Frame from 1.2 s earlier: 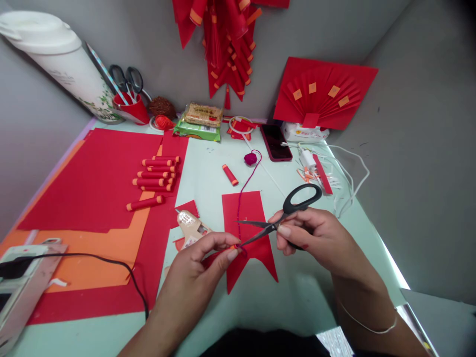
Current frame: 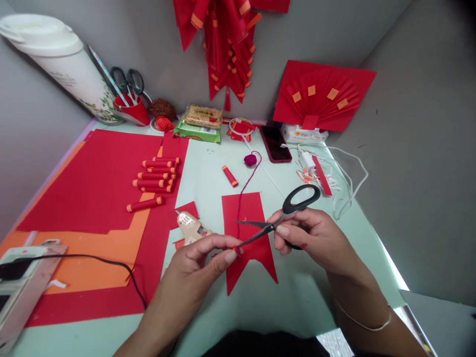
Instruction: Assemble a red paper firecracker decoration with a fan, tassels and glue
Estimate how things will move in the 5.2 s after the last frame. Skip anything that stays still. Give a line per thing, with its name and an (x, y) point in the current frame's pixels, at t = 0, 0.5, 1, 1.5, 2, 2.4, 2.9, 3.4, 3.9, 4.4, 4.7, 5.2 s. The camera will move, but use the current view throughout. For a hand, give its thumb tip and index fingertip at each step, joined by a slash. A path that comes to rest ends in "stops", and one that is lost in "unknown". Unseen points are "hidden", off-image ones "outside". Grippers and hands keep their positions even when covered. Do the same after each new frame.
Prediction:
black-handled scissors: (274, 225) (272, 229) (279, 226) (274, 226) (275, 228) (274, 228) (272, 231) (269, 234) (270, 234) (272, 232) (268, 236) (274, 230)
right hand: (275, 228)/(274, 239) (272, 231)/(273, 243) (279, 229)/(275, 235) (274, 230)/(274, 241) (275, 231)/(275, 240) (273, 230)/(275, 241) (271, 234)/(272, 247) (266, 238)/(266, 253) (267, 237)/(268, 254) (271, 235)/(275, 256) (267, 238)/(268, 256) (273, 231)/(275, 247)

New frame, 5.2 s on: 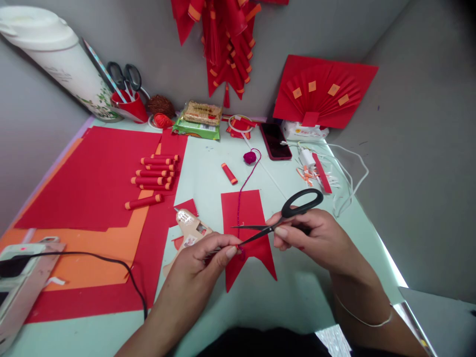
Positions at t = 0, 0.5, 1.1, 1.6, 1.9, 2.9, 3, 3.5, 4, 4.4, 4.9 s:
black-handled scissors: (273, 227) (274, 229) (273, 228) (269, 233) (271, 230) (288, 213) (292, 200) (284, 202) (280, 206) stops
red paper tassel on yarn: (222, 253) (220, 251) (221, 252) (223, 253) (223, 252) (219, 264) (220, 264) (217, 260) (211, 251) (227, 287) (233, 298)
left hand: (238, 245)/(242, 248) (234, 245)/(239, 244) (235, 245)/(240, 245) (238, 246)/(245, 244) (237, 247)/(243, 247) (232, 240)/(236, 234) (229, 237)/(232, 229) (217, 233)/(217, 226) (210, 233)/(211, 231) (228, 249)/(217, 245) (254, 278)/(234, 269)
right hand: (272, 229)/(274, 244) (273, 232)/(273, 246) (273, 231)/(272, 246) (269, 235)/(264, 247) (270, 234)/(271, 249) (287, 216)/(278, 214) (290, 205)/(282, 202) (293, 206)/(279, 193) (288, 215)/(274, 203) (279, 234)/(267, 219) (248, 277)/(235, 270)

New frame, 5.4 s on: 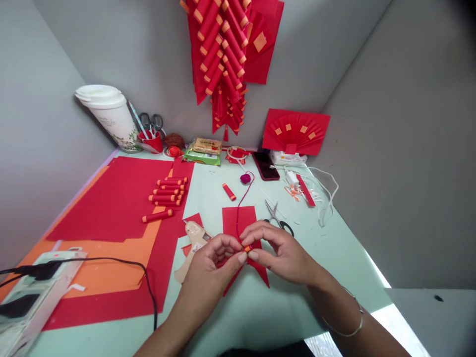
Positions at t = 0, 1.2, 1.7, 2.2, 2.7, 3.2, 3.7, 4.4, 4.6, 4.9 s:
red paper tassel on yarn: (238, 261) (232, 251) (233, 254) (242, 263) (250, 287) (266, 266) (290, 128) (259, 207) stops
left hand: (247, 253)/(240, 253) (241, 240)/(233, 244) (240, 251)/(236, 254) (230, 243)/(234, 236) (235, 254)/(245, 242) (230, 251)/(233, 226) (232, 253)/(235, 234) (238, 260)/(246, 250) (243, 261)/(252, 257) (244, 263)/(252, 265)
right hand: (250, 255)/(242, 249) (254, 240)/(254, 235) (239, 250)/(241, 244) (247, 252)/(249, 252) (250, 275)/(249, 275) (254, 246)/(252, 245) (275, 137)/(264, 138) (253, 200)/(251, 197) (258, 202)/(256, 199) (253, 212)/(250, 211)

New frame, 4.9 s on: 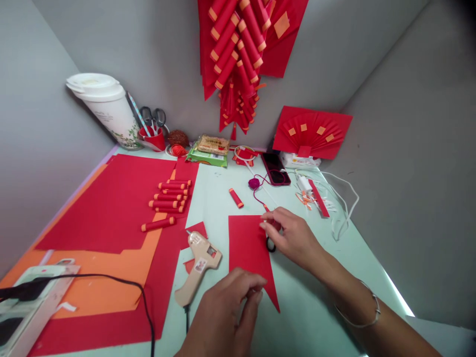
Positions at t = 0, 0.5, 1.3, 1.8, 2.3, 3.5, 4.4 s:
beige hot glue gun: (200, 259) (200, 259) (218, 260) (210, 262) (230, 256) (219, 252) (219, 254)
left hand: (257, 292)/(266, 294) (204, 286)/(191, 284) (214, 282)/(202, 295) (206, 283)/(195, 291) (183, 290)/(176, 291) (154, 290)/(154, 295) (164, 288)/(162, 295)
right hand: (265, 224)/(260, 222) (250, 258)/(244, 258) (219, 290)/(206, 293) (206, 283)/(196, 286) (219, 272)/(212, 268) (203, 264)/(210, 282) (201, 264)/(212, 282)

